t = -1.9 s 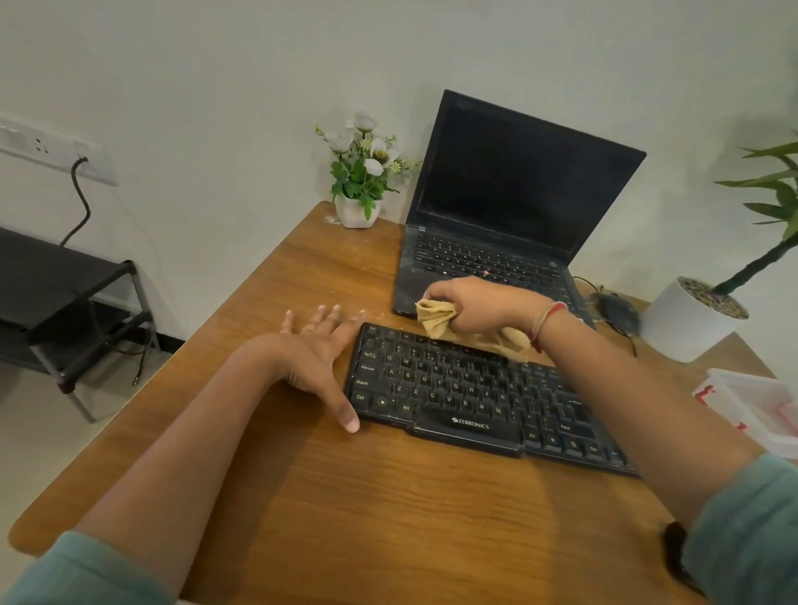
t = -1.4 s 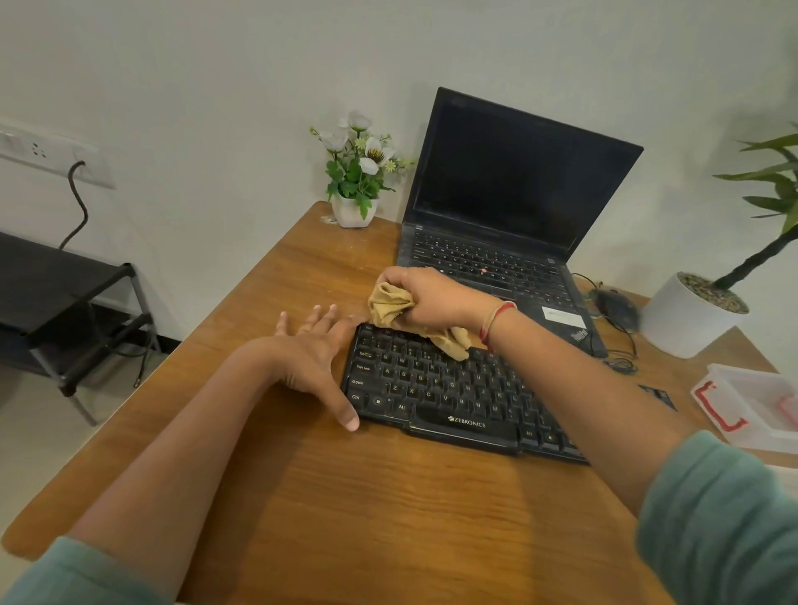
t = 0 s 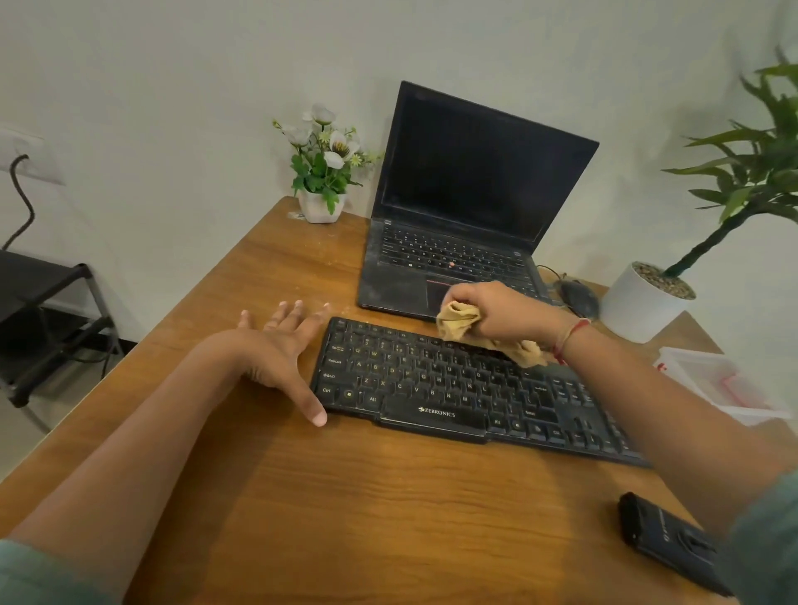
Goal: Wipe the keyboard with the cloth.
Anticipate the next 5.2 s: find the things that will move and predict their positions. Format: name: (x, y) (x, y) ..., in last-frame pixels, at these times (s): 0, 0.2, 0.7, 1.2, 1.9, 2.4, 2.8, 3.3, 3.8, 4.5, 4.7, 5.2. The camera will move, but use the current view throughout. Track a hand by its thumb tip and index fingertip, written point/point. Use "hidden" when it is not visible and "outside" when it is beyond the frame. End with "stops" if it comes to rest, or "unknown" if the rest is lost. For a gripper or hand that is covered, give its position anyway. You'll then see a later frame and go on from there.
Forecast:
yellow cleaning cloth: (470, 328) (438, 322) (482, 340) (391, 321) (498, 351) (360, 332) (493, 364) (384, 338) (460, 362) (414, 344) (346, 338) (502, 369)
right hand: (461, 332)/(441, 319) (427, 327)/(417, 315) (475, 343)/(458, 338) (389, 322)/(373, 319) (495, 346)/(483, 356) (382, 328)/(363, 330) (516, 370)/(500, 363) (346, 334)/(332, 314) (467, 366)/(453, 351) (419, 338)/(414, 339) (332, 331)/(327, 309) (519, 368)/(500, 357)

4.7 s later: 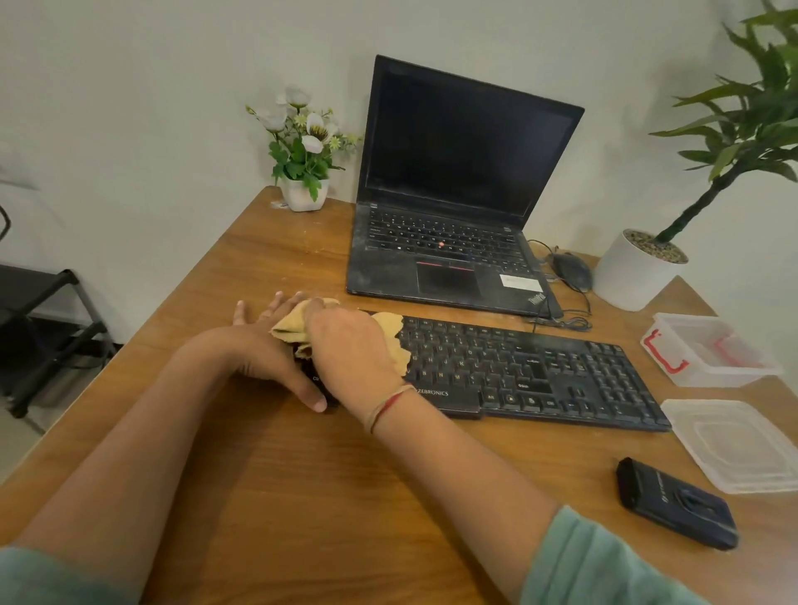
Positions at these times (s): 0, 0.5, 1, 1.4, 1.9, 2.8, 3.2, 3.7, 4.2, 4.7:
yellow cleaning cloth: (337, 324) (496, 345) (465, 330) (340, 308) (354, 322) (521, 331) (342, 322) (455, 345) (558, 306) (359, 356)
right hand: (321, 318)/(315, 297) (513, 343)/(494, 333) (484, 339)/(455, 301) (354, 311)/(336, 279) (354, 314)/(347, 318) (508, 323)/(489, 321) (327, 322)/(318, 319) (454, 337)/(439, 343) (561, 294)/(547, 291) (324, 383)/(313, 333)

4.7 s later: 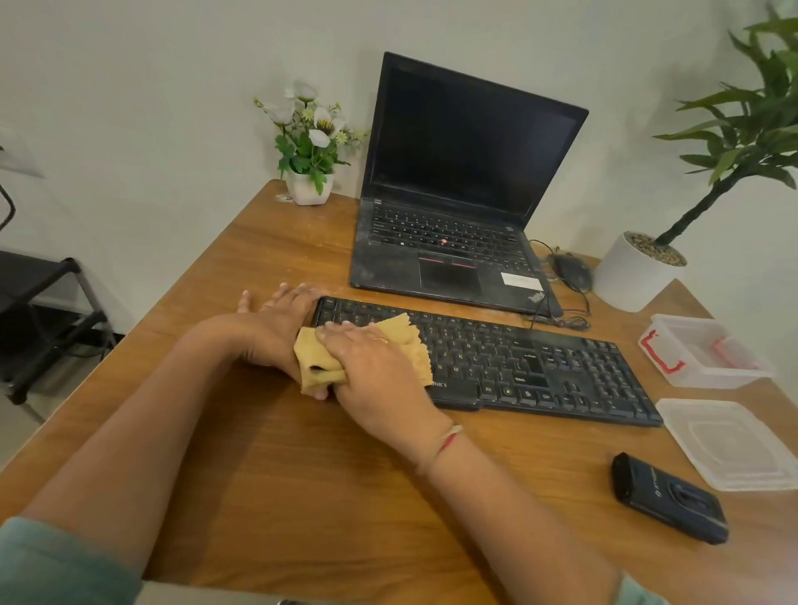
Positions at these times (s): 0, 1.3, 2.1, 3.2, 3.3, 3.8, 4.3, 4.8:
yellow cleaning cloth: (362, 347) (456, 339) (438, 313) (396, 344) (389, 362) (457, 276) (404, 397) (498, 337)
right hand: (327, 373)/(317, 323) (422, 340)/(437, 304) (391, 321)/(404, 296) (352, 361)/(348, 315) (358, 389)/(339, 351) (454, 282)/(450, 309) (399, 423)/(377, 404) (467, 345)/(464, 322)

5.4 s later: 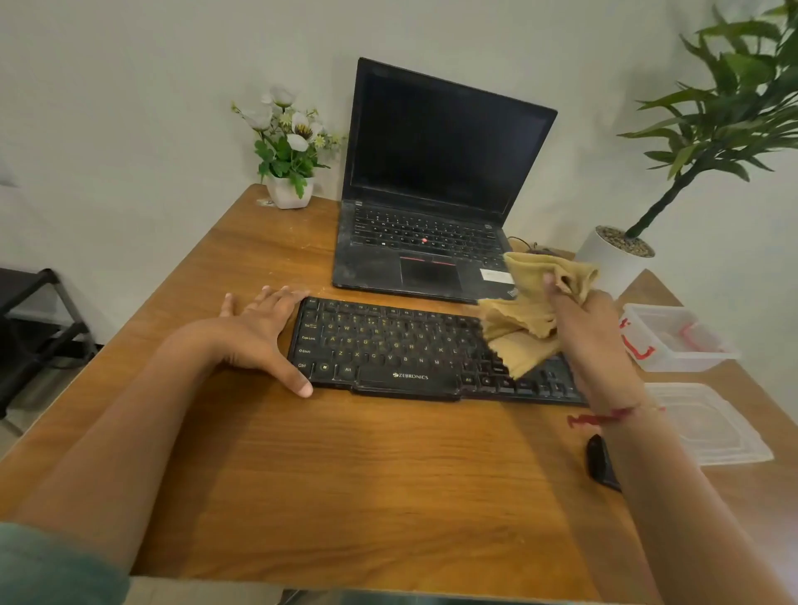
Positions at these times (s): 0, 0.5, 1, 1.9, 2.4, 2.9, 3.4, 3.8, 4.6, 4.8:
yellow cleaning cloth: (530, 309) (468, 364) (584, 281) (516, 326) (555, 347) (585, 348) (451, 380) (365, 380) (585, 362) (576, 373)
right hand: (541, 276)/(534, 292) (434, 380)/(427, 354) (585, 282)/(585, 304) (510, 333)/(514, 347) (537, 357)/(527, 341) (600, 328)/(597, 342) (425, 384)/(418, 370) (370, 397)/(333, 364) (606, 376)/(595, 369) (560, 386)/(544, 362)

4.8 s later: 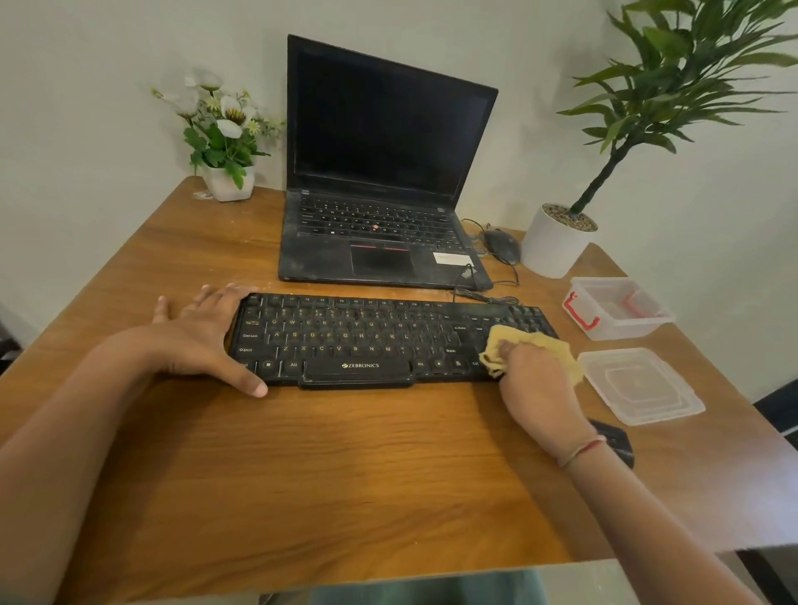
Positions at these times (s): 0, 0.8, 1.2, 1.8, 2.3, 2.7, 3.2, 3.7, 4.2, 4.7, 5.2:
yellow cleaning cloth: (526, 348) (493, 314) (533, 326) (532, 338) (542, 343) (545, 344) (499, 342) (525, 315) (490, 358) (283, 382) (379, 355)
right hand: (512, 362)/(497, 340) (477, 328)/(466, 321) (531, 341)/(520, 333) (537, 350)/(530, 354) (530, 357)/(527, 353) (531, 356)/(527, 350) (508, 345)/(504, 348) (524, 333)/(512, 306) (496, 369)/(485, 370) (299, 391)/(275, 375) (387, 375)/(356, 359)

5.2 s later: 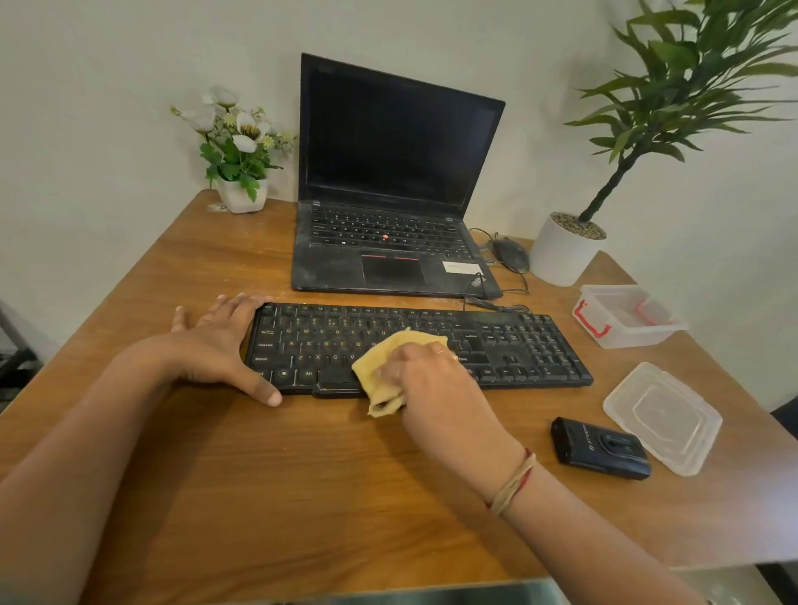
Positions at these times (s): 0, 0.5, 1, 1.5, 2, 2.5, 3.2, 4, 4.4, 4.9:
yellow cleaning cloth: (393, 363) (503, 346) (514, 314) (315, 295) (313, 345) (523, 331) (470, 337) (442, 316) (435, 306) (438, 322)
left hand: (274, 403)/(268, 296) (274, 400)/(271, 296) (277, 400)/(270, 296) (277, 401)/(269, 294) (275, 400)/(269, 296) (276, 401)/(270, 296) (275, 401)/(270, 295) (427, 242)/(424, 290) (428, 274)/(427, 272) (441, 288)/(424, 295)
right hand: (401, 383)/(370, 367) (515, 336)/(512, 347) (486, 318)/(487, 317) (336, 301)/(325, 300) (331, 373)/(296, 368) (537, 343)/(522, 328) (477, 317)/(463, 306) (444, 308)/(437, 283) (443, 302)/(434, 299) (470, 316)/(471, 270)

